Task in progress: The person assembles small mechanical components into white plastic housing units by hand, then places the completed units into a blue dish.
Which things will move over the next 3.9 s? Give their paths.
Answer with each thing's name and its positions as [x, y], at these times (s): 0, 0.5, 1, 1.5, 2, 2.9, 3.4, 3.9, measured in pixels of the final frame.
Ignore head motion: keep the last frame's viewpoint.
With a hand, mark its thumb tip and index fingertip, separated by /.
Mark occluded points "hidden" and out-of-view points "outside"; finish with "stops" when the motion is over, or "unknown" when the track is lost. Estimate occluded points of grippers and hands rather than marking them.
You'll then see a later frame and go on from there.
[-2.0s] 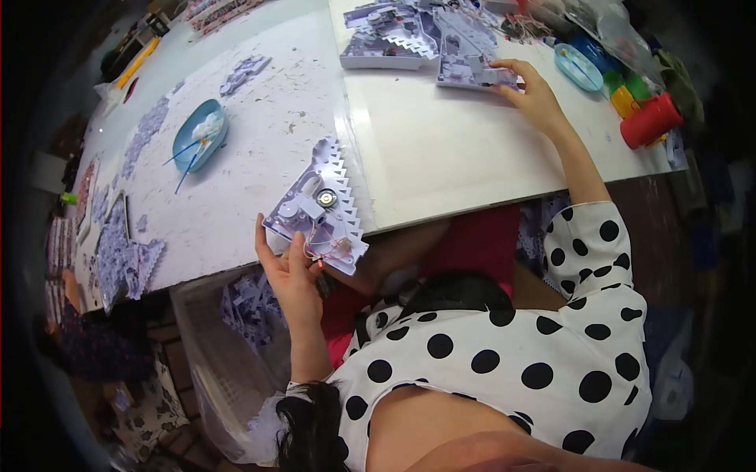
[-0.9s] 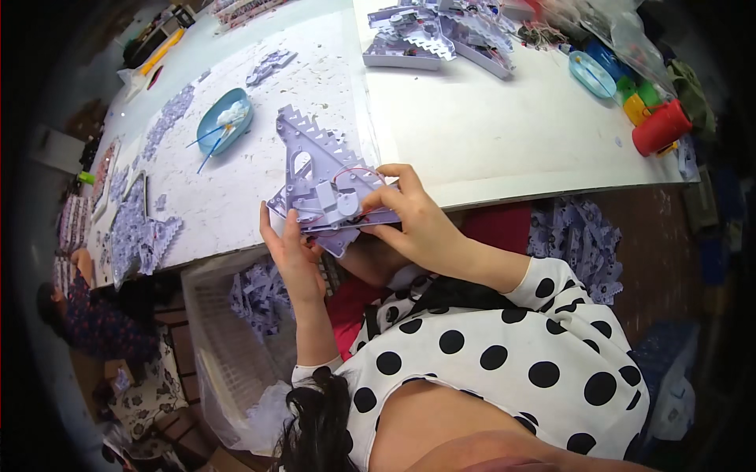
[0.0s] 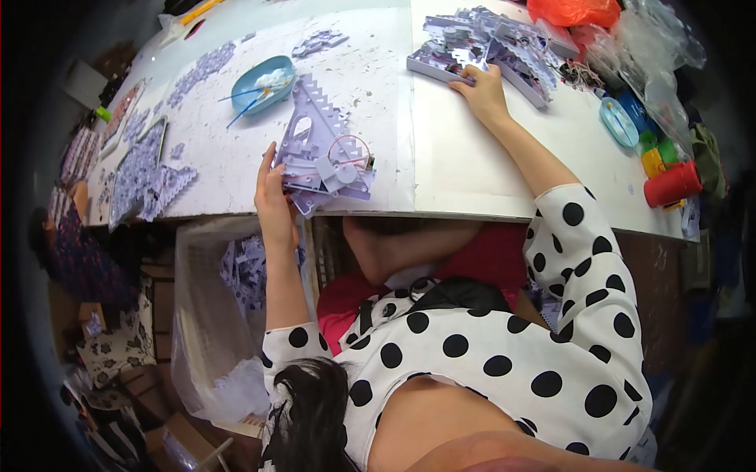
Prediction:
nested pair of lavender housings: [451, 53] [434, 113] [403, 130] stops
lavender housing with loose wired gearbox: [499, 42] [481, 80] [450, 84] [440, 59] [487, 17] [501, 108] [474, 105] [541, 76]
right hand: [450, 84]/[461, 78] [472, 153]/[481, 141] [456, 152]/[439, 116] [460, 94]/[448, 58] [509, 57]/[503, 17] [504, 187]/[500, 166] [494, 130]/[482, 97] [544, 103]/[549, 80]

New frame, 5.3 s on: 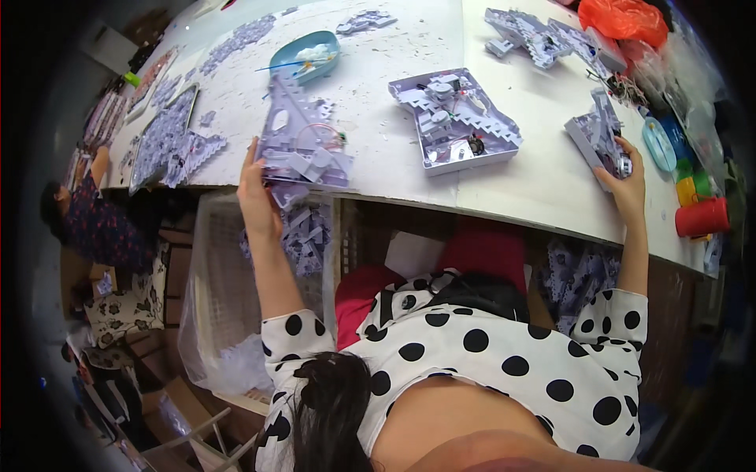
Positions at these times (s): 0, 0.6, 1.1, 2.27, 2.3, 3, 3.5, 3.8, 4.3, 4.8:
lavender housing with round speaker: [287, 191] [282, 163] [278, 137] stops
lavender housing with oval cutout: [300, 142] [330, 121] stops
nested pair of lavender housings: [452, 120] [452, 120] [455, 114] [447, 155] [451, 155] [465, 166] stops
lavender housing with loose wired gearbox: [606, 124] [601, 126] [600, 125] [464, 69] [466, 70] [502, 95] [498, 96] [525, 82] [526, 95] [543, 59]
lavender triangular toothed housing: [589, 142] [586, 142] [586, 140] [437, 107] [440, 107] [443, 103] [443, 100] [461, 103] [473, 117] [487, 120]
left hand: [259, 162]/[263, 140] [271, 119]/[253, 106] [471, 162]/[466, 116] [440, 123]/[378, 100] [443, 122]/[379, 98] [451, 125]/[391, 105] [449, 126]/[383, 102] [454, 128]/[391, 90] [466, 74]/[434, 62] [466, 83]/[458, 78]
right hand: [599, 169]/[615, 139] [594, 172]/[611, 145] [591, 172]/[603, 166] [476, 158]/[480, 102] [477, 154]/[479, 99] [503, 101]/[535, 74] [497, 121]/[503, 103] [517, 100]/[529, 84] [522, 125]/[533, 104] [549, 103]/[566, 86]

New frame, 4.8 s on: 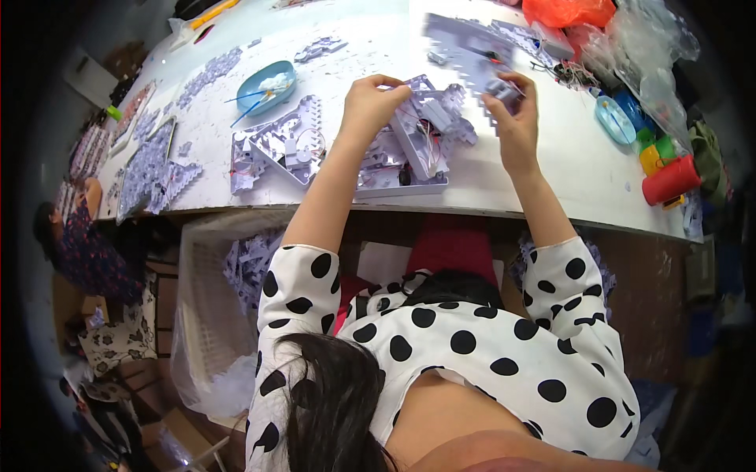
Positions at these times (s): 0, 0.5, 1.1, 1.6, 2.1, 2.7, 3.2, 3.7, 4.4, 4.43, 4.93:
nested pair of lavender housings: [397, 159] [397, 159] [397, 159] [397, 159] [360, 187] [347, 250] [286, 374] [263, 361] [302, 336] [304, 336] [329, 311]
lavender housing with loose wired gearbox: [472, 57] [413, 47] [421, 57] [445, 35] [387, 95] [383, 137] [259, 318] [241, 316] [278, 320] [280, 321] [307, 312]
lavender triangular toothed housing: [428, 123] [423, 103] [414, 98] [411, 84] [374, 146] [360, 194] [285, 359] [262, 344] hidden hidden hidden
left hand: [407, 92]/[401, 90] [388, 64]/[390, 65] [388, 34]/[395, 70] [427, 25]/[417, 55] [354, 122]/[339, 134] [323, 164]/[364, 173] [247, 341]/[277, 319] [249, 336]/[265, 320] [291, 331]/[298, 327] [294, 331]/[301, 327] [318, 318]/[321, 308]
right hand: [483, 97]/[500, 77] [430, 74]/[439, 49] [424, 129]/[434, 81] [437, 119]/[435, 70] [421, 191]/[397, 146] [411, 248]/[396, 218] [339, 328]/[304, 357] [278, 354]/[255, 324] [301, 327]/[287, 319] [303, 326]/[290, 319] [320, 307]/[312, 308]

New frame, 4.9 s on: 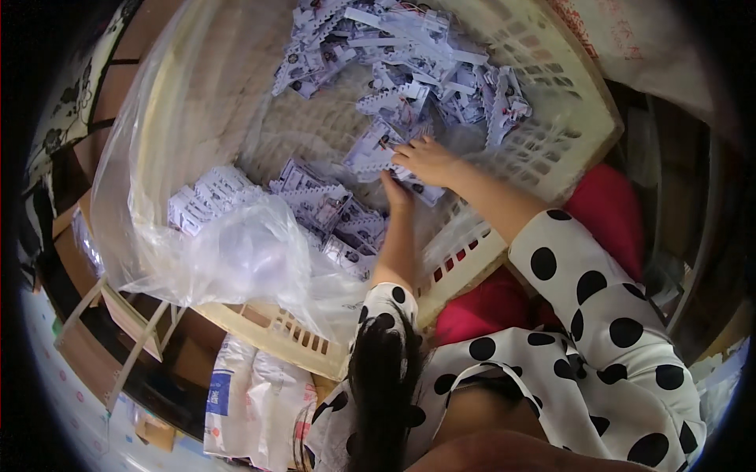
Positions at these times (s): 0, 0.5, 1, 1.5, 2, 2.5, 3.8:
lavender housing with oval cutout: hidden hidden hidden hidden [745, 278] hidden [310, 134]
lavender housing with loose wired gearbox: [378, 151] [420, 143] [437, 131] hidden hidden hidden hidden
left hand: [384, 167]/[395, 155] [369, 173]/[367, 173] [413, 153]/[404, 145] [379, 163]/[374, 154] unknown
right hand: [413, 168]/[398, 159] [433, 151]/[429, 149] [462, 153]/[461, 153] [460, 366]/[441, 352] unknown

